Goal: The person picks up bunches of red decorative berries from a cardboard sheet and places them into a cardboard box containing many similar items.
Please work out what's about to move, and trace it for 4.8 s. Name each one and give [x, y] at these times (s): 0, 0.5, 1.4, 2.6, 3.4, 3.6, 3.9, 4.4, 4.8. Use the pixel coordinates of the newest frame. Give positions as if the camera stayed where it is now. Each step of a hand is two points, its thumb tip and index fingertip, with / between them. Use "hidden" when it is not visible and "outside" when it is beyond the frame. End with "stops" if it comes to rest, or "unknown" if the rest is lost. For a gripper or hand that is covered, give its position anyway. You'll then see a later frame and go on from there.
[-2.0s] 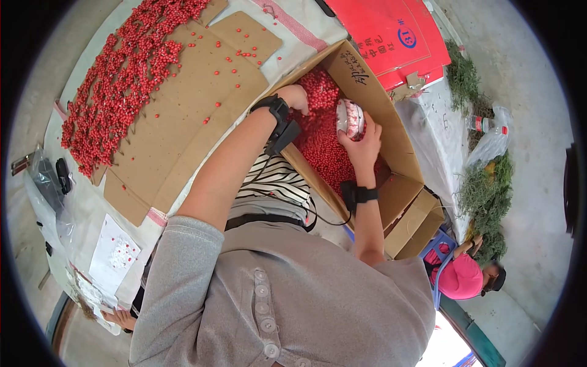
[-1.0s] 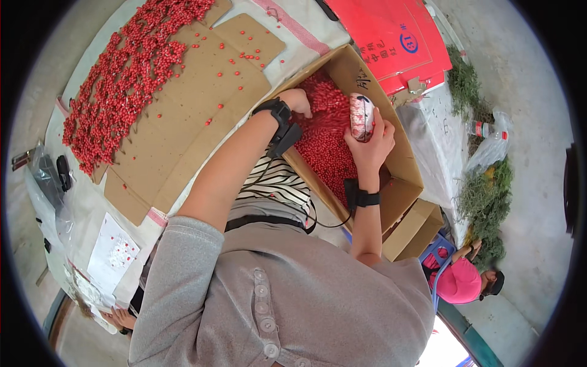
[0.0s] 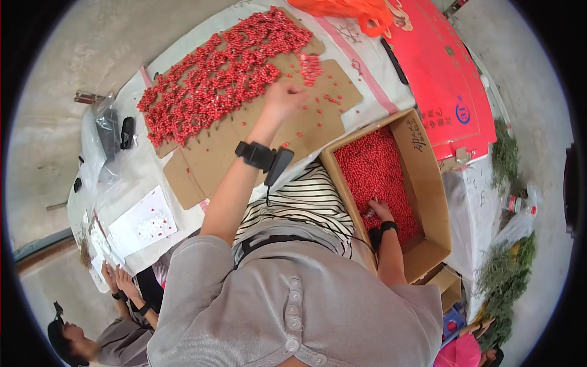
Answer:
small white scoop bowl: [371, 211] [371, 211] hidden [374, 162] [366, 163] [366, 164] [370, 159] stops
red berry sprig: [310, 69] [279, 69] stops
left hand: [307, 94]/[301, 99] [295, 80]/[292, 84] [191, 194]/[195, 191] [193, 192]/[187, 184] [188, 186]/[183, 179] [188, 186]/[182, 180] [183, 186]/[180, 180] [186, 184]/[182, 179] [191, 184]/[184, 177]
right hand: [372, 201]/[374, 205] [371, 204]/[375, 204] [379, 201]/[378, 198] [366, 163]/[375, 142] [360, 164]/[365, 147] [360, 165]/[366, 147] [371, 160]/[382, 144] [371, 163]/[382, 149] [371, 160]/[380, 145]

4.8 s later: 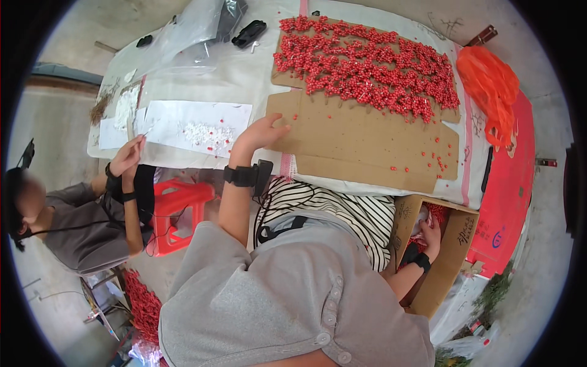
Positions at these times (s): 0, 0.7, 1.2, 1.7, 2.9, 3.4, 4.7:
small white scoop bowl: [421, 223] [424, 229] [423, 231] [422, 232] [420, 232] [382, 278] [395, 260]
branched sprig for red berries: hidden hidden hidden [182, 135] [423, 133] [446, 253] hidden
left hand: [288, 129]/[279, 116] [142, 160]/[145, 162] [163, 152]/[165, 152] [183, 147]/[180, 151] [404, 145]/[402, 150] [437, 251]/[432, 247] [425, 220]/[418, 215]
right hand: [422, 222]/[432, 215] [423, 220]/[432, 214] [422, 220]/[431, 214] [422, 223]/[431, 218] [425, 239]/[433, 238] [386, 273]/[383, 273] [400, 252]/[400, 255]

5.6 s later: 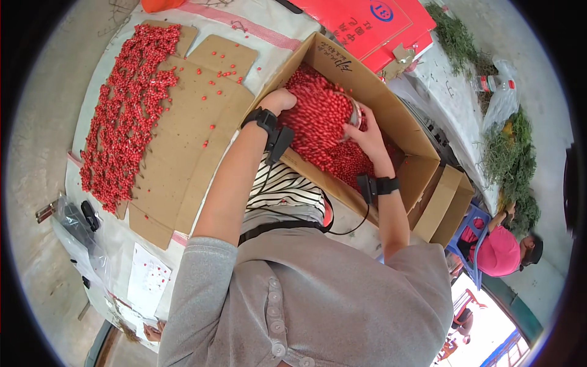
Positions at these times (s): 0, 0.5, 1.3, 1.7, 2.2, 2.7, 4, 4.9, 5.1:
small white scoop bowl: [351, 119] [352, 146] [343, 147] [365, 125] [352, 123] [361, 147] [369, 116] [340, 155] [339, 158]
branched sprig for red berries: [307, 93] [311, 89] [310, 86] [307, 88] [304, 91] [309, 85] hidden [332, 99] [340, 85]
left hand: [298, 101]/[286, 95] [306, 102]/[288, 95] [306, 103]/[296, 105] [300, 104]/[301, 109] [305, 108]/[301, 113] [305, 101]/[298, 106] [305, 103]/[302, 108] [319, 106]/[303, 106] [319, 92]/[306, 96]
right hand: [345, 127]/[357, 103] [348, 138]/[350, 129] [339, 145]/[343, 138] [359, 132]/[361, 112] [345, 134]/[362, 118] [361, 139]/[355, 129] [368, 123]/[374, 105] [332, 146]/[339, 140] [329, 152]/[336, 144]

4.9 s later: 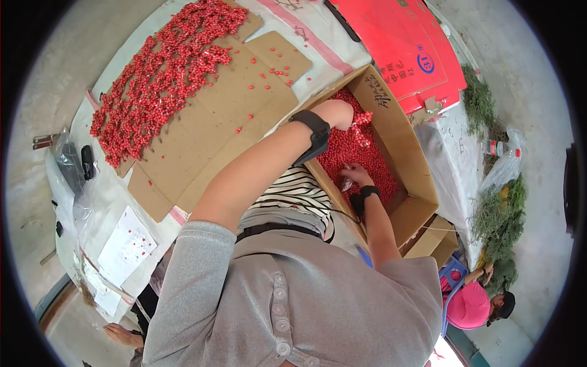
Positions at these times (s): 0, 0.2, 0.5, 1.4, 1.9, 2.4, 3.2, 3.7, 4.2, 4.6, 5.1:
small white scoop bowl: [347, 180] [344, 182] [344, 182] [345, 181] hidden hidden hidden [368, 165] [357, 175] [361, 159] [363, 152]
branched sprig for red berries: [361, 127] [375, 116] [244, 31] [235, 47] stops
branched sprig for red berries: hidden hidden hidden hidden hidden [135, 254] [129, 241] [420, 71] [336, 111] hidden hidden
left hand: [349, 129]/[335, 125] [358, 116]/[344, 117] [250, 45]/[247, 52] [226, 43]/[224, 52] [119, 227]/[134, 226] [157, 277]/[152, 276] [134, 262]/[137, 259] [383, 100]/[387, 100] [327, 124]/[323, 126] [328, 129]/[324, 131] [322, 125]/[312, 116]
right hand: [343, 169]/[349, 165] [338, 174]/[345, 169] [338, 174]/[347, 168] [339, 174]/[350, 169] [345, 176]/[347, 177] [350, 162]/[351, 159] [352, 164]/[355, 162] [370, 163]/[377, 165] [353, 164]/[357, 164] [358, 159]/[373, 157] [364, 153]/[365, 149]

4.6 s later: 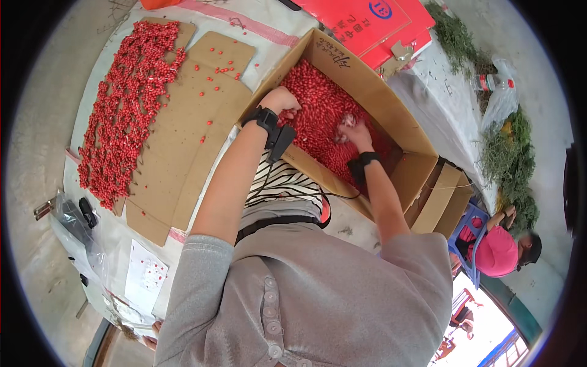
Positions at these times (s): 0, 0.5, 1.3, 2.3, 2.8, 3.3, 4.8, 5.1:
small white scoop bowl: [346, 128] [342, 121] [342, 130] [339, 144] [340, 110] [342, 111] [340, 141] [335, 149]
branched sprig for red berries: hidden hidden [308, 89] [304, 85] [305, 85] [307, 84] [335, 90] [325, 80]
left hand: [297, 108]/[294, 112] [289, 106]/[278, 100] [304, 105]/[293, 103] [298, 102]/[289, 108] [292, 103]/[289, 105] [300, 104]/[290, 103] [320, 101]/[312, 100] [306, 92]/[296, 85]
right hand: [342, 128]/[358, 122] [343, 122]/[345, 117] [337, 126]/[348, 126] [333, 138]/[337, 143] [357, 117]/[353, 99] [337, 122]/[358, 104] [333, 141]/[345, 128] [327, 145]/[335, 135]

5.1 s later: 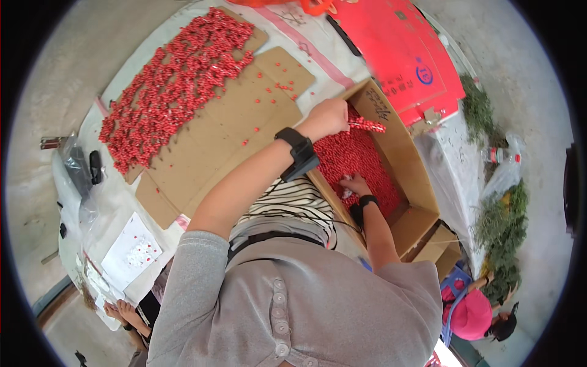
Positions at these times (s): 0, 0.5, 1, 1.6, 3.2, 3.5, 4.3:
branched sprig for red berries: [366, 125] [253, 45] [243, 54] stops
left hand: [347, 130]/[340, 121] [268, 58]/[270, 58] [255, 59]/[258, 58] [256, 60]/[262, 64] [154, 268]/[157, 268] [143, 264]/[145, 265] [143, 258]/[142, 257]
right hand: [342, 183]/[350, 175] [343, 181]/[353, 175] [342, 183]/[351, 179] [342, 182]/[351, 178] [345, 166]/[344, 165] stops

